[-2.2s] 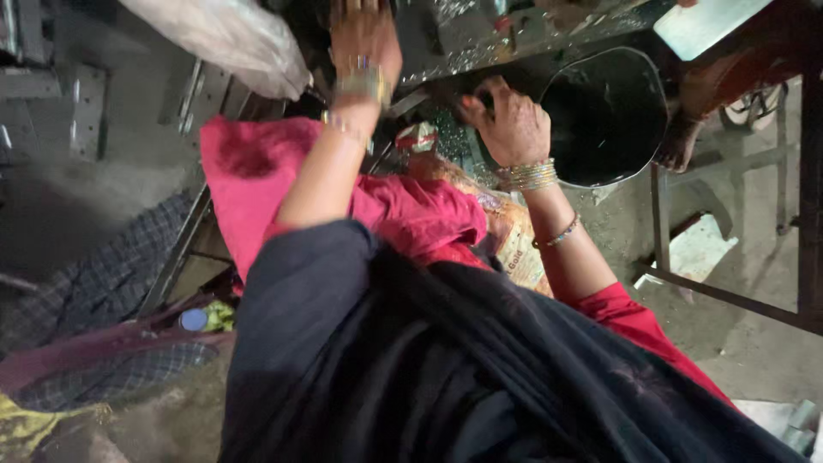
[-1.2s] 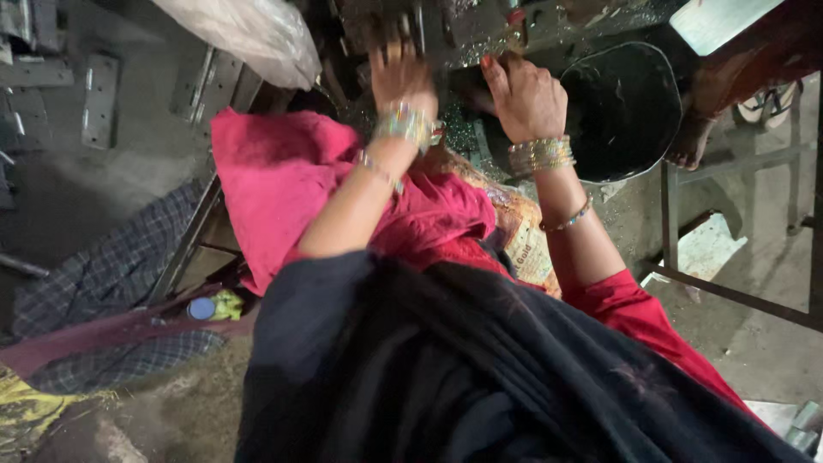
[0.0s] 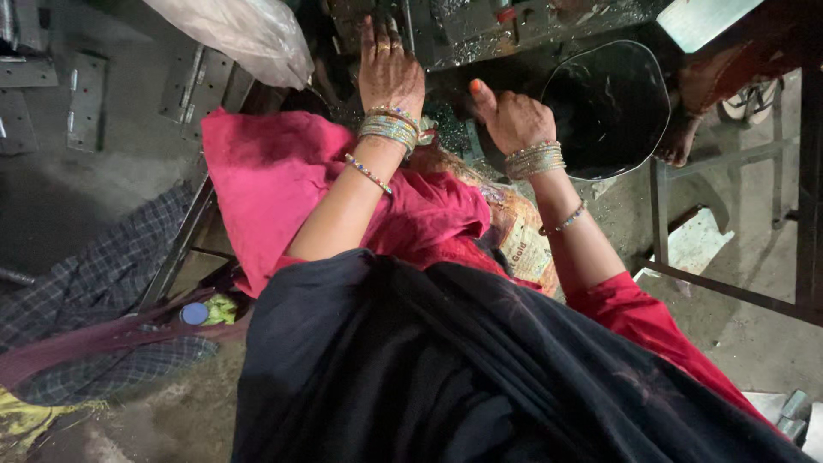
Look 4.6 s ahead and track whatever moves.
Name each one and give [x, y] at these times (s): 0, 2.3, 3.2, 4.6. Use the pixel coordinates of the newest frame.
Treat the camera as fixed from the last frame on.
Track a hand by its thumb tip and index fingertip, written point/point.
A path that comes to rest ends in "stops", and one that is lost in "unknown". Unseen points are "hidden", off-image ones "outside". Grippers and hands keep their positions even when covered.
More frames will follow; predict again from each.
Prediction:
bent metal machine lever: [463, 105] [461, 104] [452, 72] [462, 123]
steel hinge: [186, 81] hidden [186, 51] [398, 24]
left hand: [413, 58]/[396, 37] [386, 26]/outside [189, 80]/[167, 60] [410, 53]/[399, 22]
right hand: [484, 113]/[498, 115] [482, 126]/[488, 124] [487, 52]/[503, 53] [467, 145]/[481, 144]

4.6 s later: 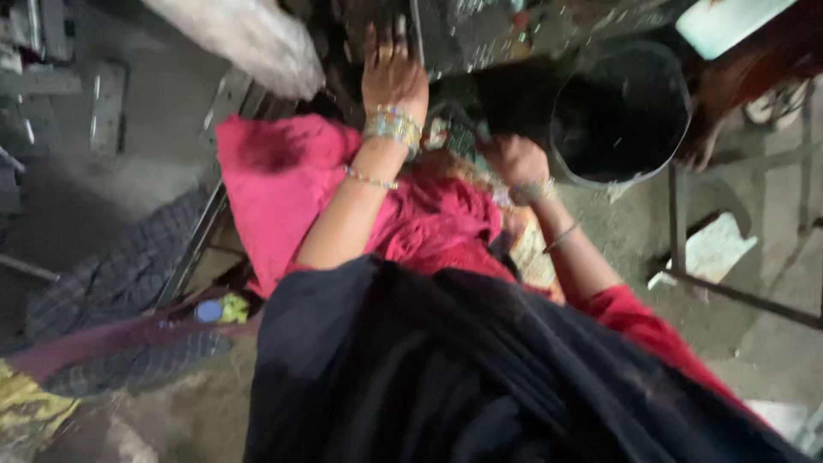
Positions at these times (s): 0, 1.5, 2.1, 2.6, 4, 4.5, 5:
bent metal machine lever: [473, 126] [480, 138] [464, 101] [483, 104] [472, 133] stops
steel hinge: [409, 28] hidden outside outside [410, 22] outside hidden
right hand: [478, 149]/[493, 148] [483, 148]/[500, 152] [486, 120]/[504, 117] [501, 63]/[513, 70] [483, 148]/[492, 142] [477, 134]/[502, 142] [485, 143]/[497, 142]

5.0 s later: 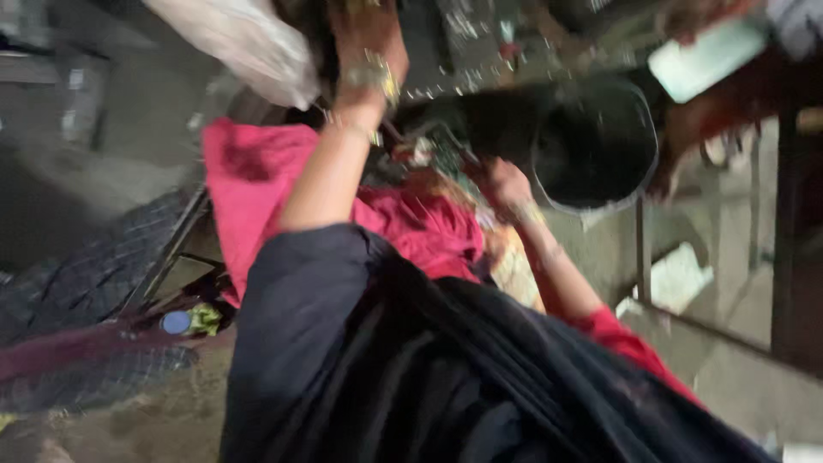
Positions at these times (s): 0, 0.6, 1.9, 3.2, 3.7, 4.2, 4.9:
bent metal machine lever: [460, 152] [460, 104] [468, 116] [467, 149] [469, 133] [466, 140] [467, 154]
steel hinge: [220, 100] [227, 89] [422, 104] [407, 52] [408, 44] hidden hidden
left hand: [384, 42]/[383, 5] [222, 113]/[192, 79] [400, 95]/[402, 83] [420, 81]/[406, 58] [417, 67]/[404, 57] [420, 65]/[406, 56] [413, 44]/[406, 29]
right hand: [469, 164]/[481, 163] [491, 81]/[504, 85] [434, 113]/[427, 106] [466, 168]/[487, 170] [468, 152]/[492, 152] [478, 170]/[481, 165] [469, 162]/[485, 165]

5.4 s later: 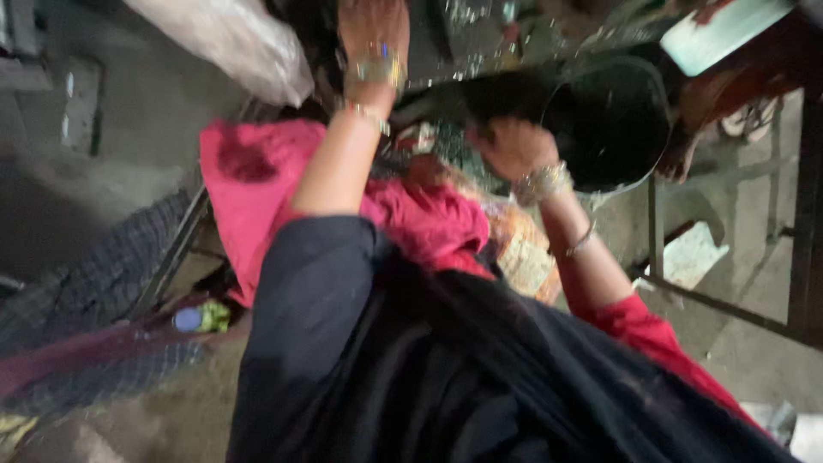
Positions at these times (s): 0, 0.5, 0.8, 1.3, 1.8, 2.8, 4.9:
bent metal machine lever: [465, 125] [457, 107] [474, 118] [477, 121] [467, 115] [465, 123] [454, 94]
steel hinge: hidden hidden [425, 47] [424, 25] [402, 38] [398, 31] hidden
right hand: [478, 147]/[499, 146] [475, 123]/[496, 119] [488, 83]/[506, 79] [497, 78]/[508, 80] [477, 95]/[494, 90] [476, 136]/[494, 152] [480, 104]/[496, 100]

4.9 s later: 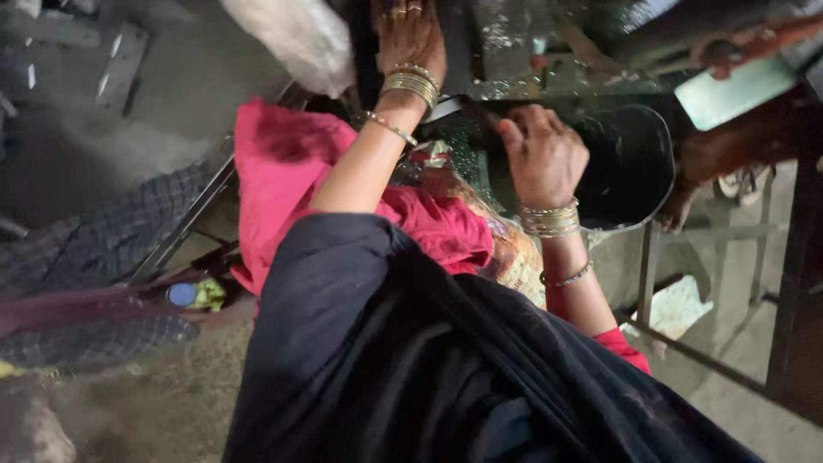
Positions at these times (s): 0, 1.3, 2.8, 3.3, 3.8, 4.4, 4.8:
bent metal machine lever: [481, 113] [486, 116] [480, 157] [481, 147] [479, 128] [488, 139] [484, 133]
steel hinge: [121, 67] [262, 86] [437, 46] hidden hidden hidden [436, 57]
right hand: [504, 125]/[519, 124] [510, 112]/[527, 115] [485, 176]/[502, 176] [485, 170]/[506, 174] [488, 152]/[504, 150] [502, 117]/[517, 115] [498, 124]/[512, 125]

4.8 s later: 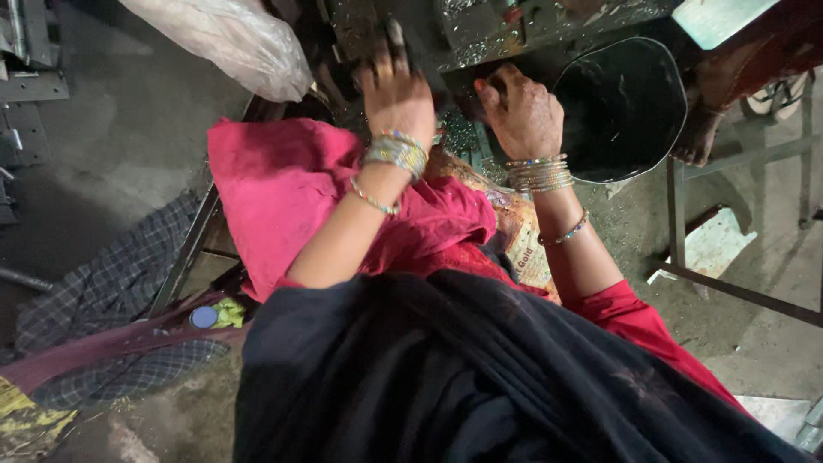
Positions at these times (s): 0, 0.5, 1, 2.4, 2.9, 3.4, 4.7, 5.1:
bent metal machine lever: [465, 100] [460, 102] [476, 141] [470, 120] [466, 114] [472, 131] [473, 76] [464, 83]
steel hinge: [399, 28] [414, 42] [406, 40] hidden hidden hidden hidden hidden
left hand: [420, 85]/[412, 53] [422, 71]/[409, 27] [407, 61]/[395, 40] [397, 2]/[394, 5] [393, 2]/outside unknown
right hand: [478, 87]/[494, 85] [470, 99]/[489, 94] [476, 146]/[492, 141] [486, 128]/[496, 138] [476, 116]/[501, 136] [474, 146]/[485, 138] [509, 56]/[524, 59] [490, 67]/[505, 69]

